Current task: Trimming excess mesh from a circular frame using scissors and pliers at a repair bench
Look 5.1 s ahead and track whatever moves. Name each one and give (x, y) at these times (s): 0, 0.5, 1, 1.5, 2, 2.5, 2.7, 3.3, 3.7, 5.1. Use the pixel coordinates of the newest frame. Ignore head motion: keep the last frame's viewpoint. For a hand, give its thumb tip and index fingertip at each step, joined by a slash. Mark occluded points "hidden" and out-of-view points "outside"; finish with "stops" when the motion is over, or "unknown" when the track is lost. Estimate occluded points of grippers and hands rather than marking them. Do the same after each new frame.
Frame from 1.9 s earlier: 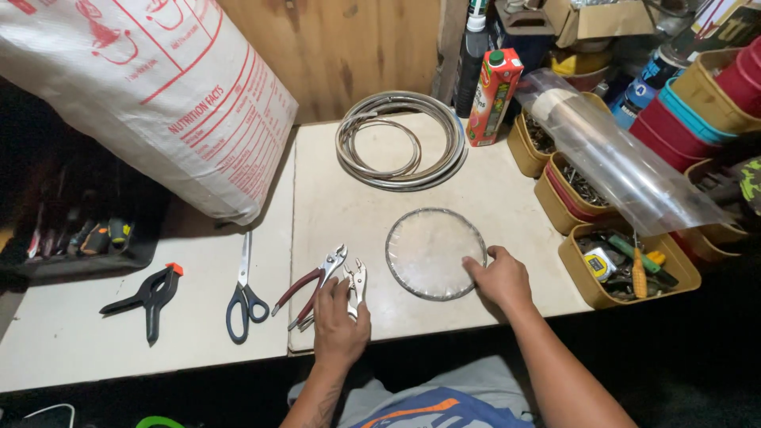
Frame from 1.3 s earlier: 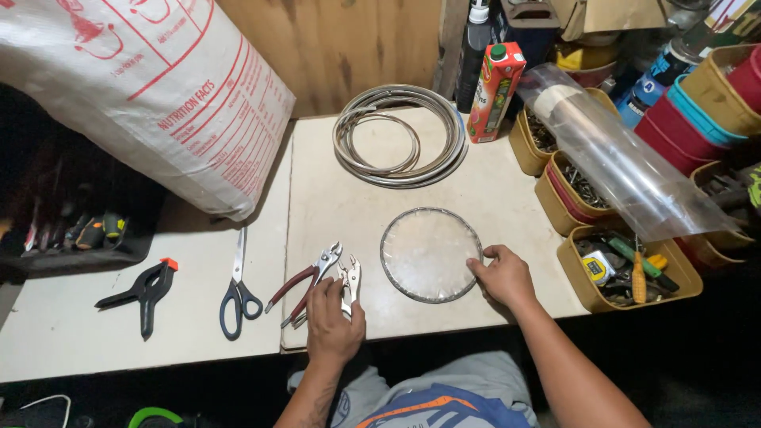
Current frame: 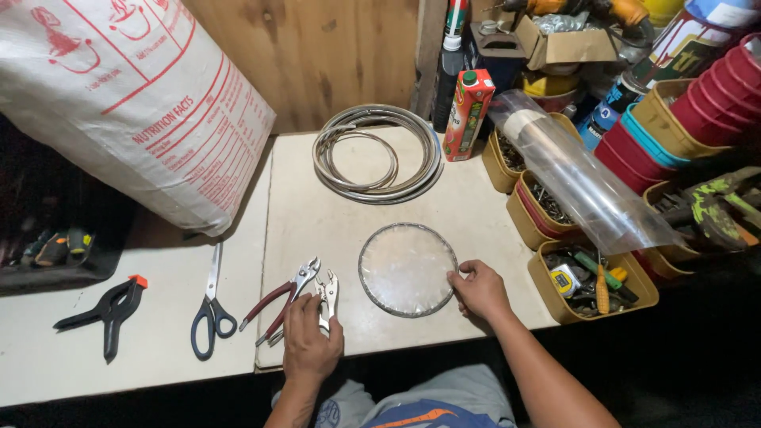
round metal frame with clear film: (408, 270) (409, 270) (407, 271) (407, 272) (410, 289) (426, 236) (439, 221) (431, 218) (415, 223) (400, 232)
silver locking pliers: (328, 304) (328, 304) (328, 304) (328, 304) (325, 317) (309, 332) (322, 346) (394, 330) (382, 329) (354, 347)
left hand: (329, 318)/(316, 297) (329, 319)/(318, 297) (331, 319)/(318, 296) (347, 354)/(304, 313) (318, 368)/(307, 309) (306, 375)/(321, 346) (338, 381)/(340, 338) (396, 390)/(408, 344) (384, 386)/(395, 337) (348, 396)/(365, 354)
right hand: (449, 271)/(458, 271) (450, 272)/(458, 272) (447, 271)/(458, 272) (449, 271)/(460, 272) (442, 249)/(445, 256) (437, 253)/(455, 254) (451, 232)/(453, 242) (442, 249)/(428, 241) (427, 254)/(409, 247) (447, 242)/(441, 239)

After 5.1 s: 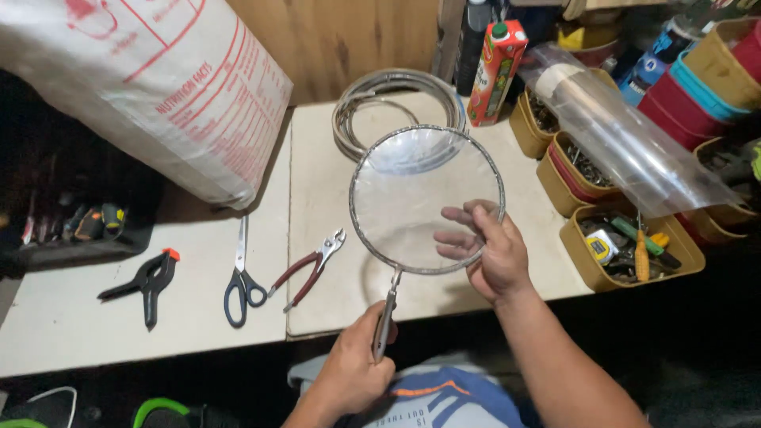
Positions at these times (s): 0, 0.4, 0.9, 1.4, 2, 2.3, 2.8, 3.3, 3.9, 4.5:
round metal frame with clear film: (427, 200) (425, 192) (416, 192) (403, 189) (400, 191) (404, 188) (407, 193) (401, 186) (401, 180) (395, 184)
silver locking pliers: (386, 314) (388, 311) (384, 313) (379, 310) (379, 311) (385, 310) (387, 311) (388, 304) (378, 298) (375, 301)
left hand: (379, 362)/(395, 322) (384, 360)/(397, 307) (381, 359)/(392, 309) (378, 355)/(388, 323) (377, 351)/(385, 334) (383, 354)/(394, 318) (384, 353)/(395, 328) (387, 344)/(398, 321) (377, 339)/(390, 300) (373, 340)/(387, 310)
right hand: (477, 209)/(470, 207) (470, 214)/(464, 210) (459, 215)/(454, 211) (446, 213)/(442, 209) (443, 215)/(438, 211) (444, 216)/(439, 212) (446, 223)/(441, 217) (435, 227)/(433, 216) (440, 227)/(433, 215) (431, 237)/(425, 223)

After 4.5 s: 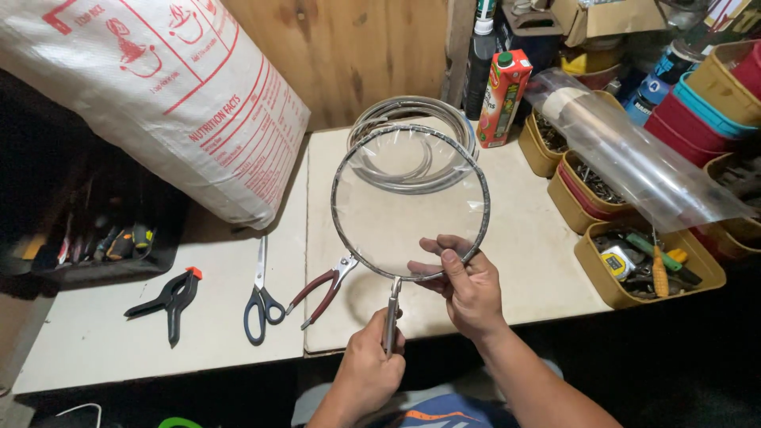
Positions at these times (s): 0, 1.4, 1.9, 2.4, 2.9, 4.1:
round metal frame with clear film: (410, 202) (408, 203) (404, 203) (410, 228) (449, 210) (426, 207)
silver locking pliers: (391, 317) (392, 313) (389, 314) (395, 355) (417, 369) (414, 330)
left hand: (390, 357)/(404, 327) (391, 351)/(403, 328) (394, 340)/(399, 331) (400, 384)/(415, 359) (444, 425)/(435, 398) (414, 381)/(420, 362)
right hand: (446, 254)/(440, 240) (453, 252)/(448, 234) (445, 259)/(442, 242) (446, 266)/(442, 252) (485, 251)/(482, 238) (465, 257)/(462, 244)

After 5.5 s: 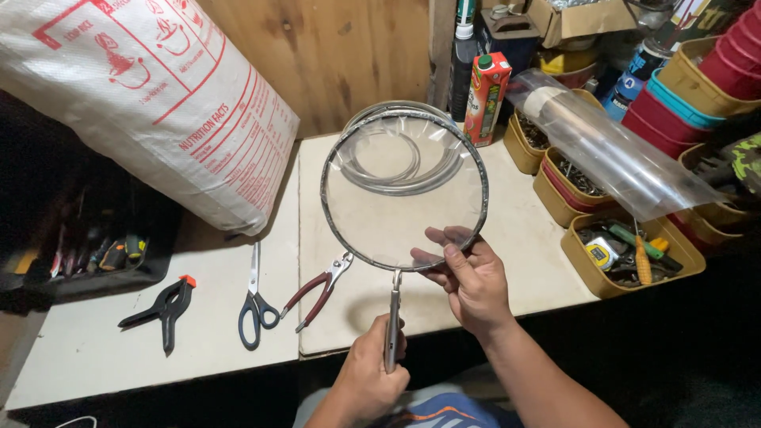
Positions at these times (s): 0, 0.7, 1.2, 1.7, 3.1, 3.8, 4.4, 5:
left hand: (396, 367)/(402, 341) (398, 365)/(403, 340) (403, 370)/(408, 333) (376, 367)/(388, 345) (395, 369)/(400, 348) (384, 367)/(395, 346) (390, 369)/(402, 338) (396, 366)/(407, 331)
right hand: (447, 247)/(446, 233) (445, 250)/(445, 237) (439, 256)/(439, 240) (471, 240)/(460, 226) (449, 251)/(450, 237) (476, 250)/(459, 224) (473, 229)/(464, 222) (468, 234)/(460, 225)

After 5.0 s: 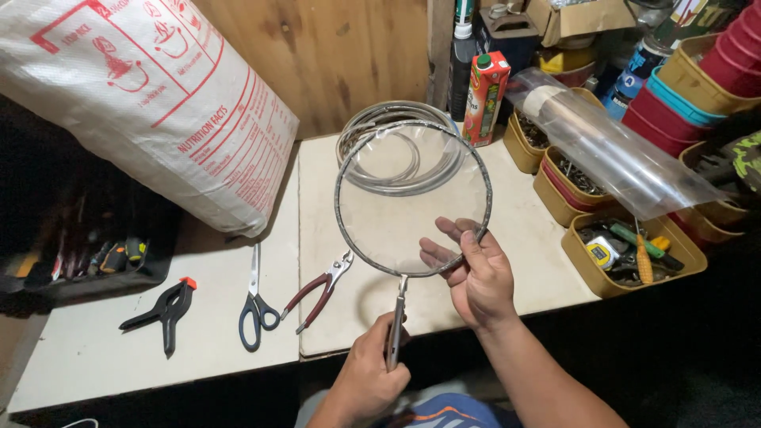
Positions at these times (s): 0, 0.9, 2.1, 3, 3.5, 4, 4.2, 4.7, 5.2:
round metal frame with clear film: (413, 199) (407, 199) (411, 198) (406, 203) (406, 202) (404, 208) stops
left hand: (395, 367)/(407, 332) (395, 364)/(406, 335) (385, 361)/(394, 312) (397, 361)/(406, 335) (385, 360)/(402, 331) (388, 364)/(400, 336) (388, 362)/(397, 341) (395, 362)/(405, 331) (394, 361)/(406, 334)
right hand: (466, 234)/(459, 226) (457, 241)/(452, 232) (464, 238)/(457, 230) (447, 253)/(444, 243) (476, 242)/(452, 232) (464, 238)/(459, 231) (460, 241)/(455, 234) (448, 253)/(445, 242) (442, 259)/(446, 251)

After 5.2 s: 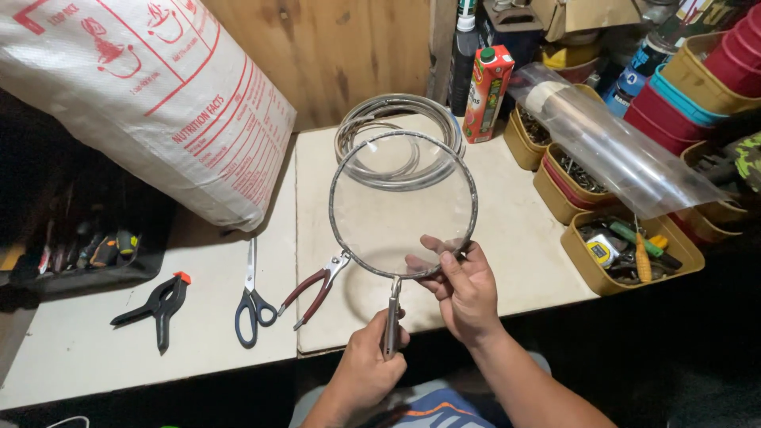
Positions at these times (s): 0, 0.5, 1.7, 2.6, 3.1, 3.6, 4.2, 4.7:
round metal frame with clear film: (403, 204) (406, 203) (404, 207) (410, 210) (408, 215) (435, 210) (452, 234) (437, 236)
silver locking pliers: (391, 319) (378, 315) (396, 323) (403, 326) (396, 326) (421, 369) (393, 339) (442, 341)
left hand: (394, 358)/(406, 331) (378, 350)/(391, 314) (399, 362)/(409, 340) (403, 361)/(413, 326) (403, 348)/(408, 334) (411, 409)/(416, 408) (389, 382)/(394, 364) (418, 382)/(435, 341)
right hand: (443, 255)/(447, 247) (467, 252)/(457, 238) (431, 280)/(436, 259) (448, 268)/(449, 255) (438, 274)/(440, 255) (461, 262)/(467, 250) (466, 260)/(471, 258) (424, 345)/(431, 338)

